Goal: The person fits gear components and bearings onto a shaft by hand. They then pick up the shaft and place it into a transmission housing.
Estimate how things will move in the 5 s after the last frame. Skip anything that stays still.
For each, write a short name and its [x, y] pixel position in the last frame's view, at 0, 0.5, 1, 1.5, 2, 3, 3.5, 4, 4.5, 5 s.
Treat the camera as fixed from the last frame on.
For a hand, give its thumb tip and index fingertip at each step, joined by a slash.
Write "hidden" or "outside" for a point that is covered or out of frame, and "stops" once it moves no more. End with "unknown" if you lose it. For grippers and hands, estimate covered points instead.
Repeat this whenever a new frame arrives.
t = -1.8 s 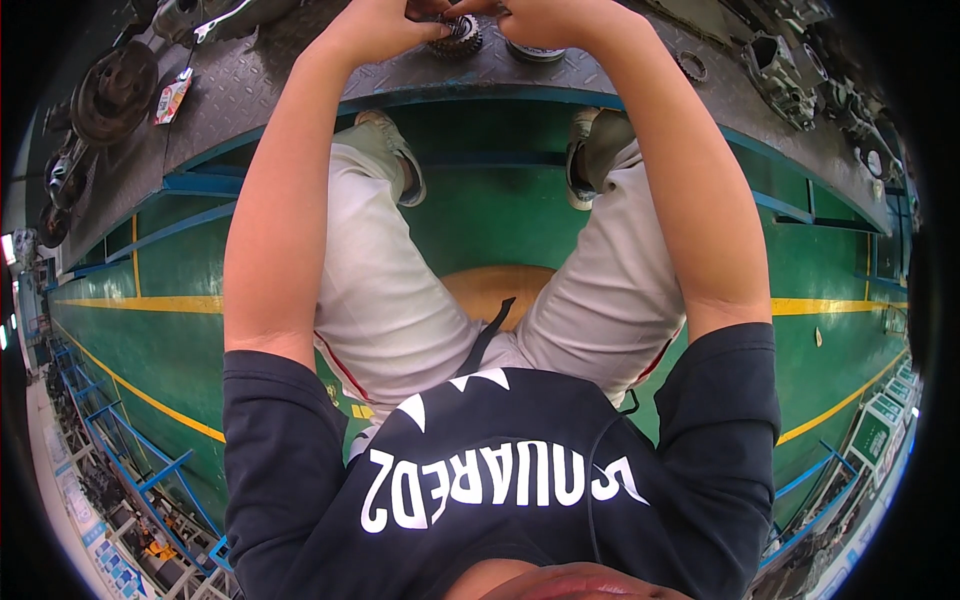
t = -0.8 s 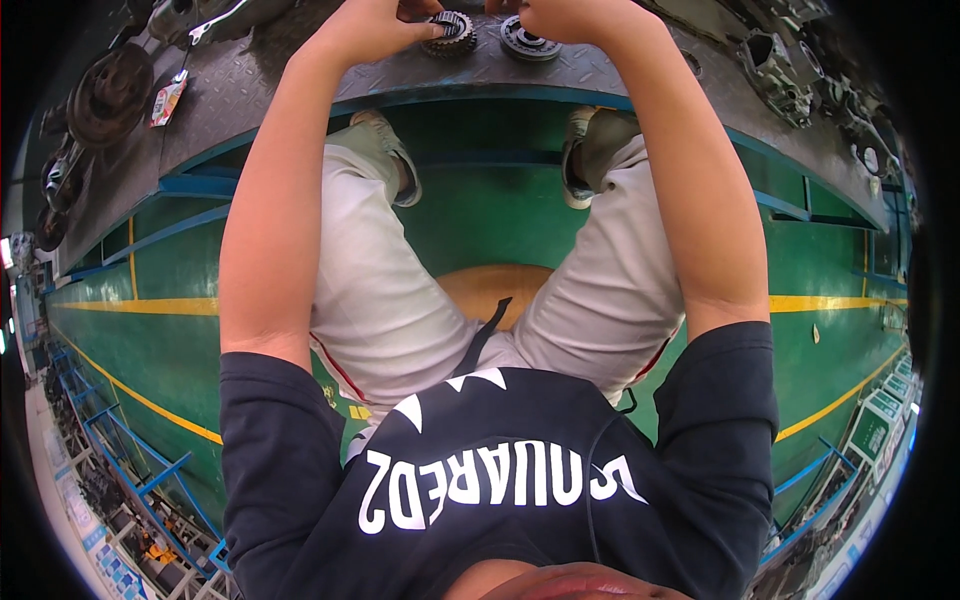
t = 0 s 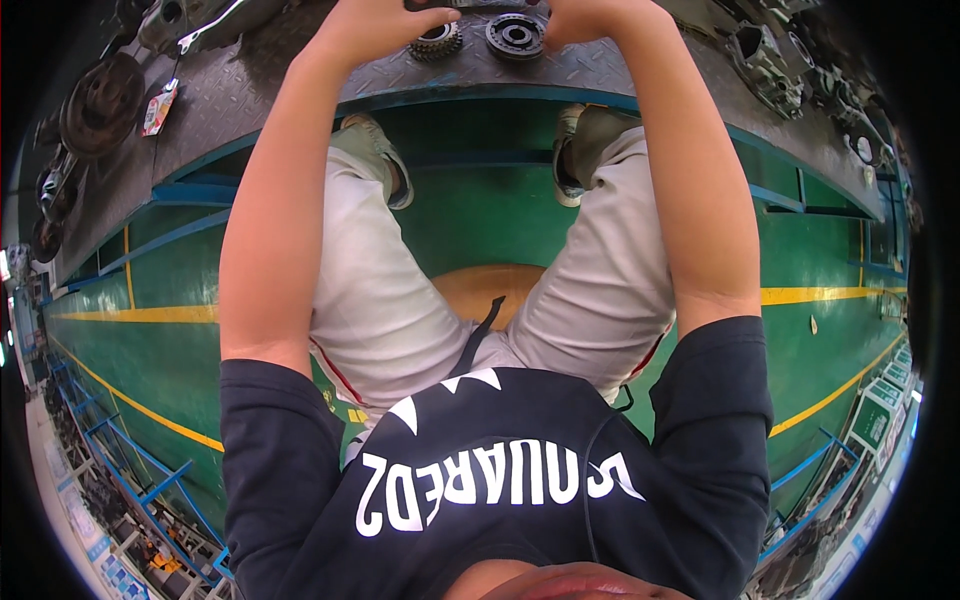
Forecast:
needle roller bearing: hidden [508, 31] [511, 24] [508, 22] [501, 12] outside outside outside outside outside
smooth steel sleeve: hidden [476, 22] outside outside outside outside hidden hidden hidden outside
left hand: [449, 0]/outside [501, 15]/outside outside [382, 9]/outside outside outside outside outside outside outside
right hand: [536, 26]/[515, 12] [546, 26]/[532, 8] [525, 36]/[518, 15] [520, 36]/[516, 16] [504, 2]/outside outside outside outside outside outside

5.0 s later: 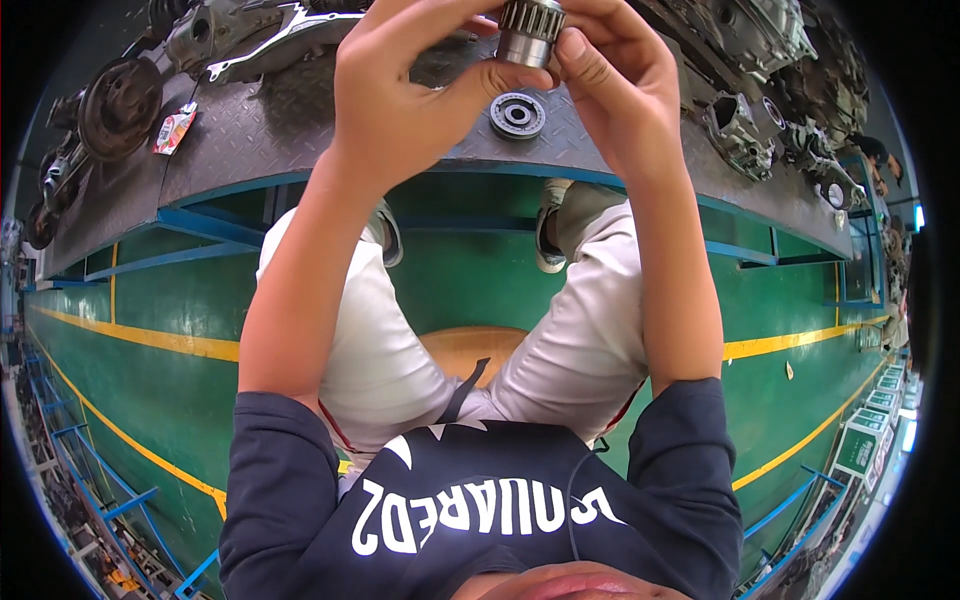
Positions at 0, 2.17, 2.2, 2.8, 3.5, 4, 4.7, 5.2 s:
needle roller bearing: [531, 19] [517, 40] [521, 41] [507, 31] [520, 54] [493, 75] [447, 42] hidden
smooth steel sleeve: [523, 46] [523, 17] [526, 16] [528, 13] [541, 60] [505, 87] [454, 53] hidden
left hand: [539, 70]/outside [473, 62]/[455, 5] [474, 60]/outside [477, 43]/outside [506, 60]/[500, 34] [467, 52]/[496, 45] [388, 24]/[426, 20] [351, 51]/[403, 33]
right hand: [562, 47]/[533, 0] [522, 77]/[561, 23] [527, 80]/[567, 27] [507, 79]/[563, 7] [524, 73]/[514, 27] [503, 106]/[494, 43] [493, 69]/[480, 19] [425, 72]/[437, 44]

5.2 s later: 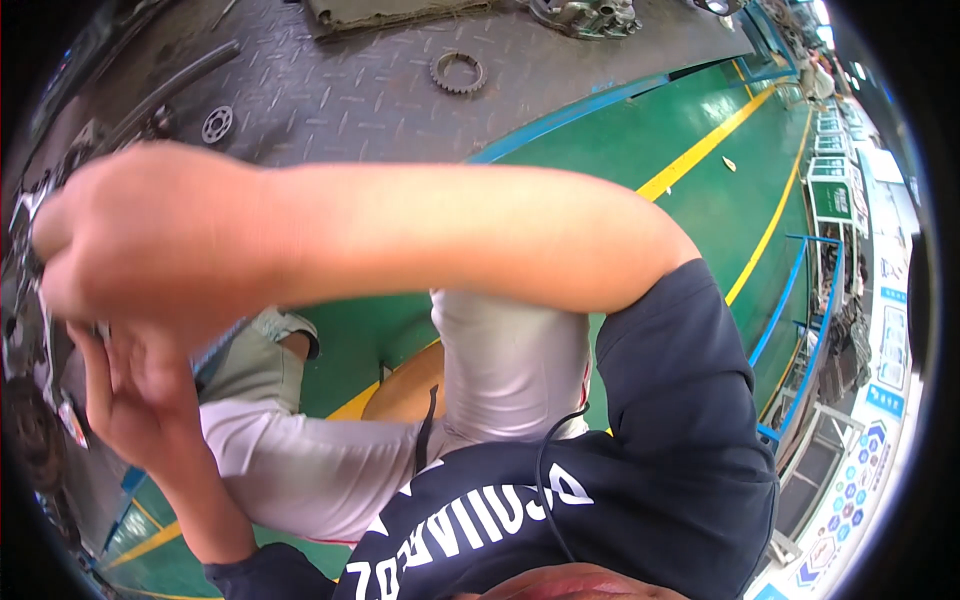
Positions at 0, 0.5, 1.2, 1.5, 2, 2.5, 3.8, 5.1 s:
needle roller bearing: hidden hidden hidden hidden hidden hidden [148, 293] [247, 186]
smooth steel sleeve: hidden hidden hidden hidden hidden hidden [156, 310] [310, 135]
left hand: [84, 353]/[89, 285] [99, 389]/[101, 333] [138, 403]/[134, 366] [133, 391]/[135, 344] [145, 400]/[134, 343] [130, 350]/[142, 294] [157, 332]/[116, 286] [236, 188]/[241, 156]
right hand: [132, 338]/[110, 298] [140, 359]/[120, 326] [158, 360]/[149, 336] [158, 358]/[148, 331] [162, 359]/[149, 332] [158, 324]/[145, 306] [179, 327]/[165, 273] [331, 148]/[310, 123]

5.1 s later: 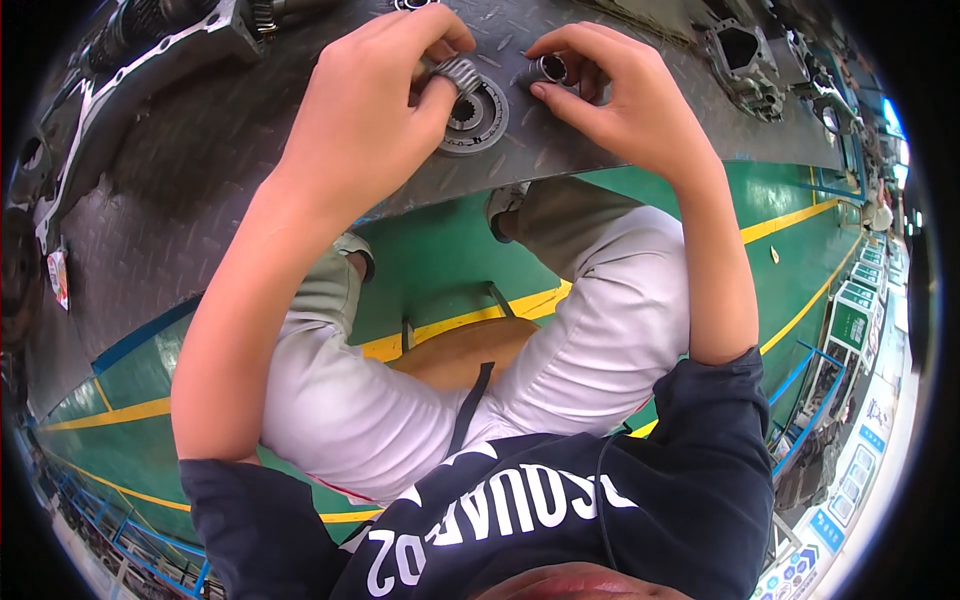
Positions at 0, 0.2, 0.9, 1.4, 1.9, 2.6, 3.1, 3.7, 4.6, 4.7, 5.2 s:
toothed steel gear: [340, 134] [340, 134] [340, 134] [340, 134] [340, 134] [340, 134] [342, 131] [332, 140] [332, 140] [337, 141] [405, 104]
brass synchronizer ring: [337, 131] [337, 131] [337, 131] [337, 131] [337, 131] [337, 131] [342, 130] [349, 99] [465, 117] stops
dark synchronizer ring: [663, 91] [663, 91] [663, 91] [663, 91] [663, 91] [644, 75] [463, 108] stops
needle roller bearing: [458, 76] [466, 71] [467, 81] [463, 101] stops
smooth steel sleeve: [550, 69] [539, 67] [579, 25] stops
left hand: [443, 71]/[470, 43] [459, 65]/[478, 37] [473, 104]/[466, 61] [471, 117]/[467, 70] [467, 128]/[456, 58] [328, 174]/[331, 81] [349, 174]/[342, 92] [376, 157]/[353, 74] [339, 175]/[343, 82] [346, 173]/[346, 94] [439, 135]/[438, 38]
right hand: [547, 92]/[536, 56] [538, 92]/[521, 50] [589, 45]/[579, 4] [621, 27]/[617, 15] [505, 116]/[466, 54] [644, 96]/[655, 58] [479, 145]/[442, 70] [489, 141]/[460, 48] [489, 158]/[469, 40] [490, 151]/[470, 43] [494, 147]/[466, 43]

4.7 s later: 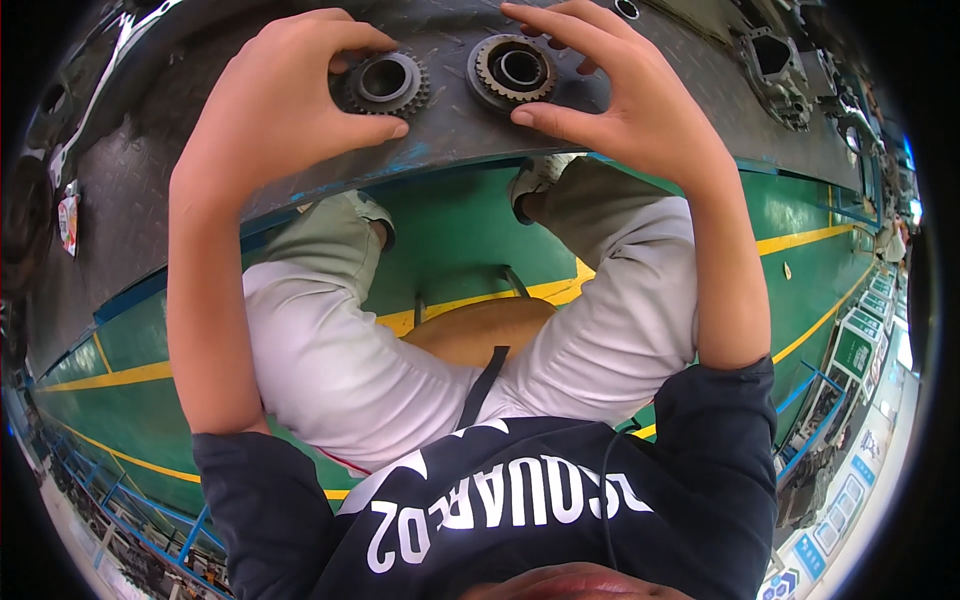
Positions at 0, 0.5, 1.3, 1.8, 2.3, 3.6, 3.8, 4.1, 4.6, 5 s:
toothed steel gear: [386, 84] [469, 46] [521, 56] [515, 56] hidden [520, 4] [520, 3] outside [422, 0] [467, 20]
needle roller bearing: [519, 67] [519, 67] hidden hidden [512, 56] outside outside outside outside hidden
smooth steel sleeve: [624, 9] [624, 9] [624, 9] [624, 9] [624, 9] [624, 9] [624, 9] [624, 9] outside [501, 20]
left hand: [387, 123]/[394, 47] [492, 87]/outside [528, 98]/[530, 11] [510, 100]/[503, 15] outside outside outside outside outside outside
right hand: [535, 114]/[523, 11] [541, 108]/[522, 8] [554, 118]/[535, 7] [556, 111]/[533, 1] [548, 75]/[537, 34] [577, 18]/outside [597, 14]/outside [651, 22]/outside [585, 12]/outside [515, 52]/outside

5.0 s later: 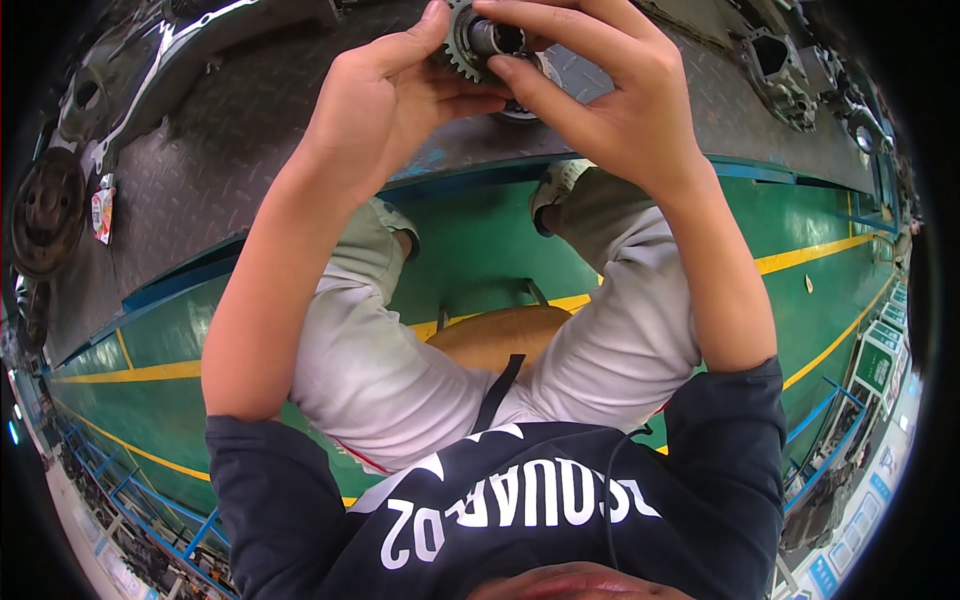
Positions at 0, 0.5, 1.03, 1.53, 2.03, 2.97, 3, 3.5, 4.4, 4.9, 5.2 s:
toothed steel gear: [471, 39] [466, 44] [462, 22] [482, 46] [482, 30] [484, 31] [485, 31] [444, 30] [440, 44] [422, 20] [440, 20]
needle roller bearing: hidden hidden hidden hidden hidden [480, 45] [481, 45] [476, 26] [494, 37] [541, 4] [527, 5]
smooth steel sleeve: [498, 37] [486, 46] [482, 38] [479, 31] [480, 32] [480, 57] [481, 56] [484, 25] [471, 39] [470, 13] [494, 30]
left hand: [429, 6]/[507, 19] [427, 16]/[497, 19] [463, 67]/outside [484, 93]/outside [450, 33]/[470, 25] [465, 63]/[450, 15] [467, 64]/[452, 17] [431, 32]/[459, 37] [426, 36]/[455, 41] [416, 18]/[442, 17] [452, 33]/[465, 31]
right hand: [514, 65]/[494, 5] [511, 70]/[501, 25] [506, 56]/[489, 16] [502, 34]/[492, 24] [486, 33]/[489, 10] [498, 69]/[499, 5] [499, 70]/[499, 6] [481, 88]/outside [498, 67]/[498, 13] [532, 34]/outside [524, 18]/outside

